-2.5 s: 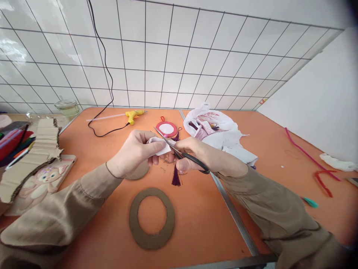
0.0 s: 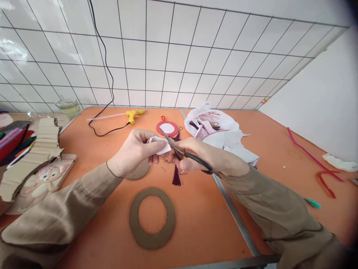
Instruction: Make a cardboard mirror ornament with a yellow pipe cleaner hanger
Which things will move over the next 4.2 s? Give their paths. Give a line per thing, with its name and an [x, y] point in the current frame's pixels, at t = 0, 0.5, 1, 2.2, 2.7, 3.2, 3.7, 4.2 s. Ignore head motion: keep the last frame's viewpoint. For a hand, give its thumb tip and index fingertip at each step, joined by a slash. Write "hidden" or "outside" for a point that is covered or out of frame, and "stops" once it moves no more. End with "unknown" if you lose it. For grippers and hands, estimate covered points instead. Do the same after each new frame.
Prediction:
black-handled scissors: [183, 154] [180, 151] [181, 145] [183, 164] [188, 164] [206, 170] [206, 173] hidden
small white paper piece: [162, 146] [161, 145] [155, 138] [168, 155] [167, 152] [164, 146] [145, 128] [135, 125]
left hand: [168, 144]/[164, 154] [166, 143]/[163, 152] [163, 135]/[158, 145] [179, 153]/[175, 157] [178, 148]/[174, 154] [173, 143]/[170, 152] [157, 125]/[153, 135] [148, 121]/[142, 129]
right hand: [175, 171]/[174, 162] [169, 169]/[176, 161] [171, 158]/[178, 153] [185, 167]/[185, 165] [195, 173]/[184, 160] [209, 171]/[204, 167] [211, 171]/[214, 177] [190, 163]/[192, 170]

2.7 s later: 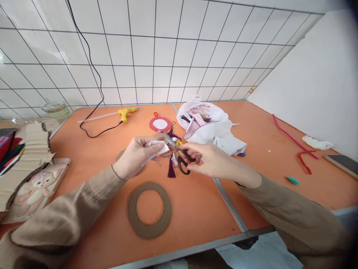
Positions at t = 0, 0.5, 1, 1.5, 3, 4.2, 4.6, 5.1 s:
black-handled scissors: [181, 157] [199, 161] [199, 164] hidden hidden [198, 160] stops
small white paper piece: [159, 147] [155, 142] [134, 126] [125, 124] [125, 156] [113, 141] [110, 131] [118, 123]
large cardboard disc: [120, 156] [120, 156] [120, 156] [120, 156] [120, 156] [129, 151] [117, 166] [118, 142]
left hand: [169, 143]/[166, 149] [163, 139]/[161, 147] [146, 123]/[142, 133] [137, 119]/[132, 127] [127, 156]/[122, 156] [121, 143]/[120, 141] [123, 130]/[118, 125] [129, 127]/[124, 130]
right hand: [188, 165]/[177, 154] [201, 162]/[197, 159] [203, 162]/[207, 167] [183, 156]/[185, 162] [141, 154]/[149, 157] [140, 150]/[144, 149] [134, 162]/[141, 158] [137, 144]/[143, 141]

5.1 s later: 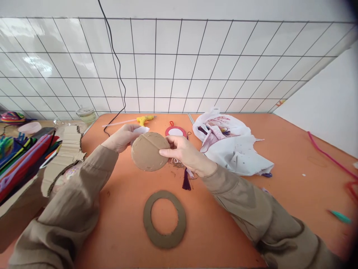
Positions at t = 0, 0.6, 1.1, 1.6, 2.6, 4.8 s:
small white paper piece: [140, 131] [143, 133] [134, 135] hidden hidden hidden
large cardboard disc: [150, 152] [156, 150] [160, 139] [159, 136] [148, 111] [136, 109]
left hand: [150, 135]/[145, 137] [154, 139]/[147, 137] [147, 124]/[142, 136] [152, 138]/[154, 133] [138, 116]/[140, 118] [131, 116]/[131, 121]
right hand: [158, 152]/[163, 150] [161, 146]/[170, 147] [169, 137]/[167, 139] [170, 135]/[164, 135] [179, 124]/[177, 124] unknown

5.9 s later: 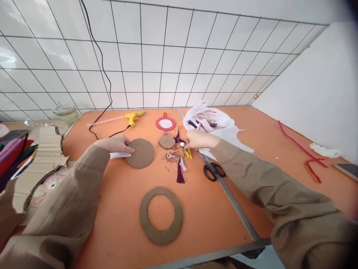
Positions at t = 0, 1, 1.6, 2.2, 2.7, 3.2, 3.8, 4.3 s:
large cardboard disc: [140, 153] [142, 158] [144, 157] [162, 157] [165, 156] [163, 139] [157, 126] [157, 131]
yellow pipe cleaner loop: [188, 152] [180, 138] [162, 143] [165, 135] [168, 134] [175, 146] [165, 144] [167, 144]
left hand: [133, 152]/[128, 153] [141, 145]/[138, 145] [143, 151]/[139, 146] [164, 149]/[161, 140] [166, 148]/[162, 151] [160, 133]/[168, 135] [153, 138]/[156, 148] [155, 140]/[172, 140]
right hand: [187, 148]/[193, 149] [179, 132]/[179, 131] [162, 137]/[163, 138] [164, 131]/[166, 132] [167, 134]/[167, 129] [170, 141]/[167, 148] [172, 154]/[167, 166] [173, 150]/[165, 162]

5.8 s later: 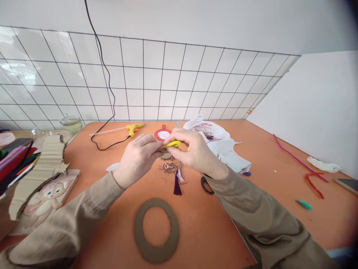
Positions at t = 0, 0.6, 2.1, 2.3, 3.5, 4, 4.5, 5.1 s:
large cardboard disc: [162, 150] [161, 162] [161, 160] [160, 161] [145, 177] [151, 178] [152, 160] [131, 119]
yellow pipe cleaner loop: [174, 144] [168, 140] [160, 133] [162, 136] [168, 157] [169, 156] [146, 137] [149, 137]
yellow hot glue gun: [133, 128] [133, 128] [133, 128] [133, 128] [129, 127] [146, 108] [178, 99] [182, 99]
left hand: [162, 149]/[166, 147] [167, 154]/[161, 156] [163, 146]/[155, 153] [165, 149]/[156, 156] [156, 169]/[153, 170] [162, 166]/[161, 167] [145, 151]/[146, 152] [132, 128]/[141, 129]
right hand: [170, 146]/[164, 147] [164, 150]/[162, 148] [162, 144]/[161, 150] [160, 142]/[165, 151] [126, 130]/[130, 128] [148, 111]/[144, 112] [168, 112]/[171, 108] [168, 116]/[171, 106]

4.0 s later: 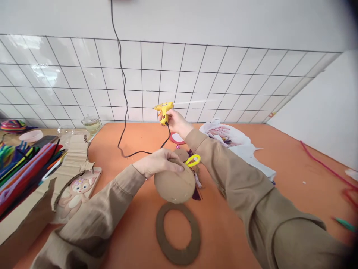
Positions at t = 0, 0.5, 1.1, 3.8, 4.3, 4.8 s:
large cardboard disc: [175, 182] [181, 165] [158, 123] [158, 131] stops
yellow pipe cleaner loop: [193, 161] [175, 142] [175, 141] hidden hidden hidden
yellow hot glue gun: [165, 110] [209, 104] [217, 105] hidden [195, 131] [195, 131]
left hand: [187, 171]/[184, 171] [176, 156]/[173, 156] [158, 132]/[168, 133] [156, 125]/[149, 132] stops
right hand: [166, 112]/[161, 113] [195, 116]/[195, 112] [196, 121]/[199, 110] unknown

